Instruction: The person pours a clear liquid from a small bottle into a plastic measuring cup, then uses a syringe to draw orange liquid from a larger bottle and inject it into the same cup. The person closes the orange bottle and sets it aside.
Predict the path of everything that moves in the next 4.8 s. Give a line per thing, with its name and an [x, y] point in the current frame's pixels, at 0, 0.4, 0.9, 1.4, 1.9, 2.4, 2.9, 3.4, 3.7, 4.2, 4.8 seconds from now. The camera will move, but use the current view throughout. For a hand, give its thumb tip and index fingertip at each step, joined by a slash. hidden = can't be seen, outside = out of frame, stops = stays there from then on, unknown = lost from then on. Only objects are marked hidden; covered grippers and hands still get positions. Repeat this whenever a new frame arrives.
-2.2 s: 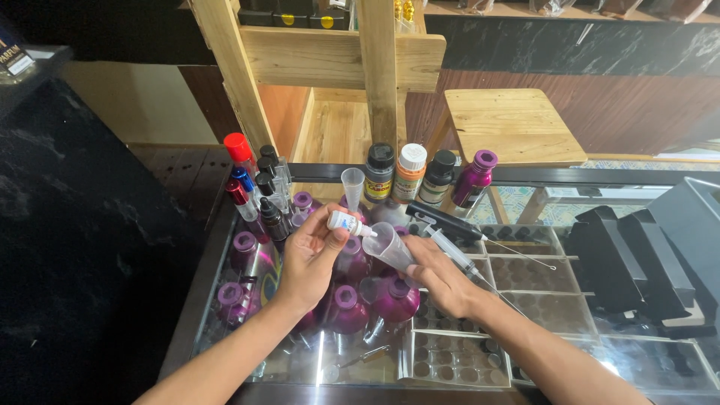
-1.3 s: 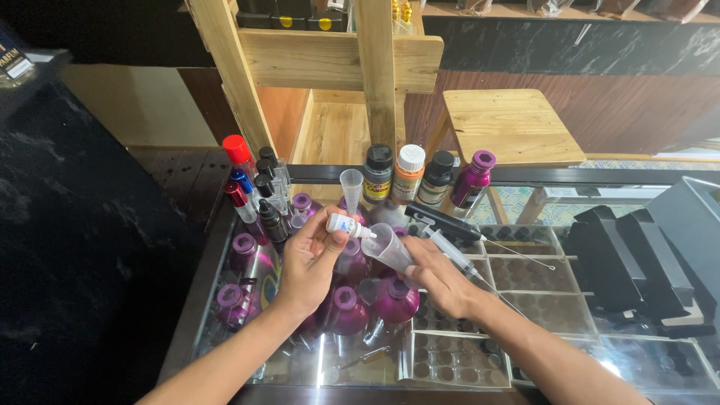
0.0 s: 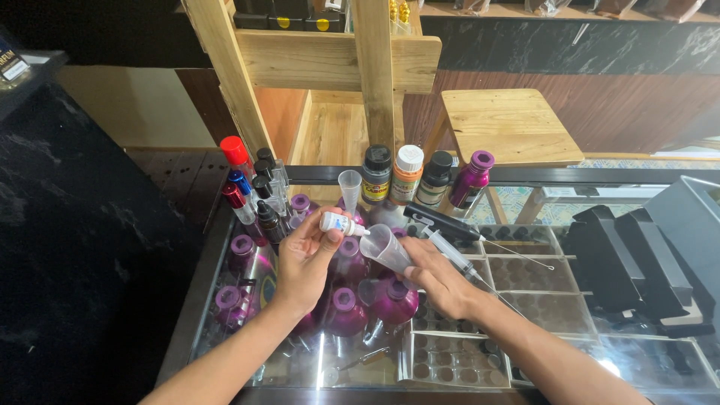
large clear plastic measuring cup: [388, 250] [388, 250] [387, 251] [388, 250] [399, 250] [397, 246] [398, 247] [385, 244] [385, 249] [383, 251] [362, 250]
left hand: [341, 229]/[339, 208] [341, 232]/[341, 210] [346, 234]/[345, 211] [342, 229]/[334, 209] [351, 242]/[338, 220] [338, 240]/[331, 215] [349, 230]/[324, 229] [377, 279]/[372, 237] [379, 272]/[377, 241] [388, 270]/[387, 233] [357, 255]/[379, 235]
right hand: [409, 271]/[390, 263] [409, 270]/[390, 264] [409, 271]/[390, 261] [411, 273]/[390, 264] [395, 281]/[389, 255] [383, 271]/[392, 243] [402, 276]/[394, 235] [391, 272]/[389, 249] [428, 244]/[411, 229] [446, 231]/[444, 211] [440, 223]/[441, 208]

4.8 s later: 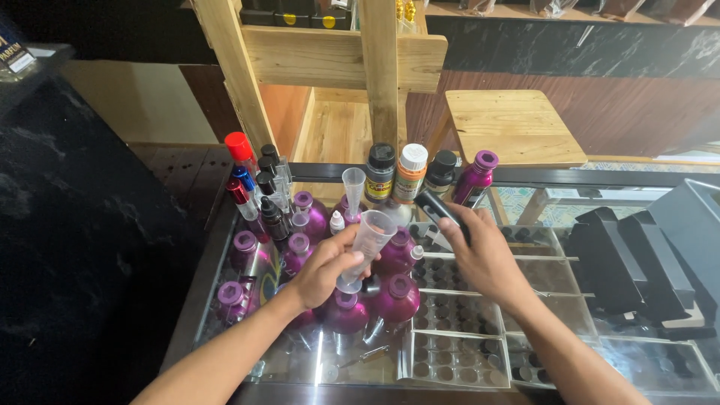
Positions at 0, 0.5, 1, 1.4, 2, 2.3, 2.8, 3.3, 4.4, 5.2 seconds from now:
large clear plastic measuring cup: [366, 247] [361, 251] [358, 253] [363, 258] [372, 260] stops
black handheld electric mixer: [443, 216] [462, 222] [487, 210] [468, 212] [461, 216] [454, 218] [450, 218] [452, 217] stops
left hand: [360, 252]/[382, 233] [357, 247]/[379, 248] [354, 246]/[380, 246] [366, 248]/[385, 248] [372, 259]/[387, 243] [373, 259]/[388, 244] [373, 258]/[385, 244] [373, 259]/[385, 246] [374, 261]/[387, 245] [376, 265]/[386, 249]
right hand: [444, 222]/[445, 207] [479, 211]/[455, 212] [505, 206]/[484, 205] [495, 205]/[473, 204] [483, 211]/[463, 207] [476, 213]/[456, 209] stops

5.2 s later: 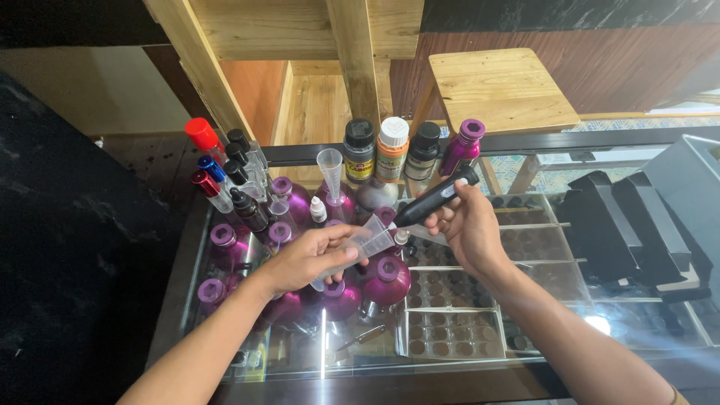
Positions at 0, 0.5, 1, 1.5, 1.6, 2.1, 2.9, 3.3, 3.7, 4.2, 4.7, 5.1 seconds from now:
small white dropper bottle: [317, 209] [317, 209] [317, 209] [317, 209] [317, 209] [317, 209] [317, 209] [318, 212] [318, 214] [365, 259] stops
large clear plastic measuring cup: [357, 247] [348, 242] [345, 239] [351, 233] [352, 233] [356, 234] [351, 208] [350, 200] stops
black handheld electric mixer: [434, 198] [475, 186] [479, 188] [431, 205] [435, 199] [431, 211] hidden hidden hidden [441, 216] stops
small white dropper cap: [402, 236] [402, 236] [402, 236] [402, 236] [402, 236] [402, 236] [402, 236] [402, 236] [398, 236] [397, 231] [374, 245] [369, 249]
left hand: [357, 253]/[368, 233] [342, 254]/[366, 231] [344, 256]/[361, 222] [358, 257]/[355, 216] [359, 257]/[355, 215] [361, 266]/[353, 233] [350, 237]/[343, 237] [344, 232]/[322, 220] [326, 225]/[309, 201] [369, 269]/[364, 250] [375, 269]/[375, 242] [373, 271]/[373, 241]
right hand: [457, 186]/[442, 185] [504, 178]/[481, 174] [505, 171]/[477, 170] [422, 213]/[423, 181] [423, 207]/[428, 175] [423, 216]/[423, 194] [397, 247]/[392, 224] [395, 247]/[390, 234] [397, 246]/[394, 232] [393, 242]/[389, 229] [376, 255]/[370, 232] [369, 260]/[362, 239]

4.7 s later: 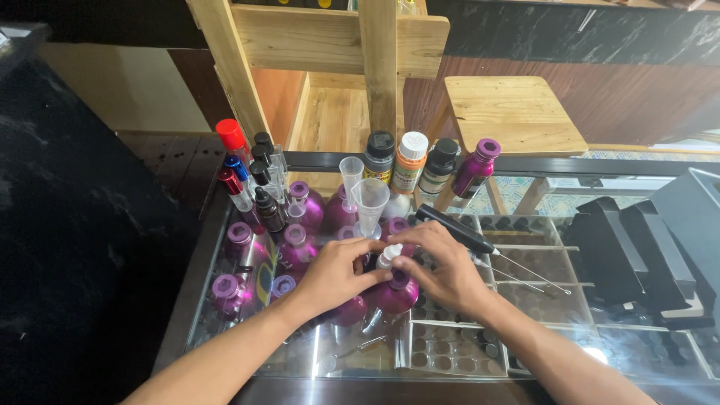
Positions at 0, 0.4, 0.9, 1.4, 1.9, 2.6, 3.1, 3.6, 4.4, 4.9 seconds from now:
small white dropper bottle: [384, 262] [384, 262] [385, 262] [386, 262] [386, 264] [387, 266] [387, 265] [497, 201] [511, 201] [511, 201]
small white dropper cap: [393, 251] [388, 255] [388, 256] [388, 256] [389, 257] [391, 260] [390, 258] [501, 196] [517, 193] [517, 193]
left hand: [390, 275]/[391, 249] [388, 277]/[388, 248] [390, 277]/[389, 255] [390, 278]/[388, 255] [391, 279]/[388, 256] [391, 279]/[387, 259] [387, 281]/[389, 258] [387, 272]/[392, 269] [382, 263]/[381, 265] [360, 247]/[359, 247]
right hand: [394, 261]/[389, 239] [387, 265]/[382, 244] [390, 262]/[378, 240] [389, 271]/[400, 258] [388, 265]/[378, 248] [384, 271]/[383, 252] [385, 271]/[387, 254] [490, 205]/[503, 199] [509, 192]/[541, 174] [413, 249]/[418, 225]

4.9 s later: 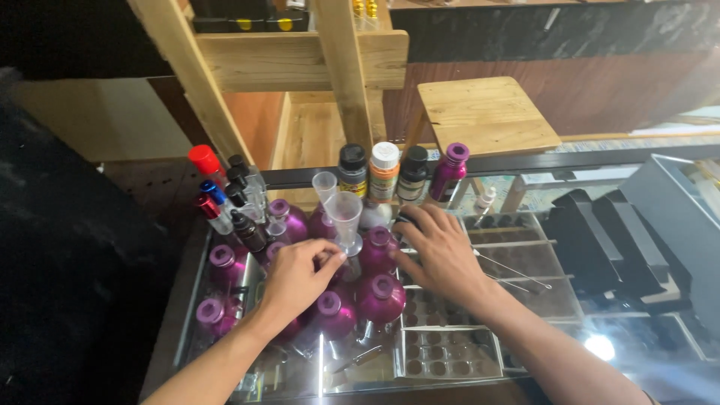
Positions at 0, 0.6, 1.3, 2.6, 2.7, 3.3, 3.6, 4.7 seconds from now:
large clear plastic measuring cup: [345, 220] [346, 218] [313, 207] [294, 188] stops
orange bottle with white cap: [384, 172] [384, 172] [384, 172] [384, 172] [384, 172] [387, 198] [384, 230] [388, 245]
left hand: [340, 256]/[340, 257] [347, 262]/[349, 254] [330, 256]/[327, 237] [357, 269]/[353, 246] [357, 271]/[352, 251] [349, 265]/[351, 248] [389, 286]/[363, 222] [397, 280]/[389, 238]
right hand: [393, 253]/[396, 230] [396, 250]/[401, 229] [396, 249]/[399, 229] [377, 250]/[381, 221] [380, 232]/[384, 195] [389, 223]/[395, 201] [381, 246]/[396, 210] [377, 250]/[390, 216]

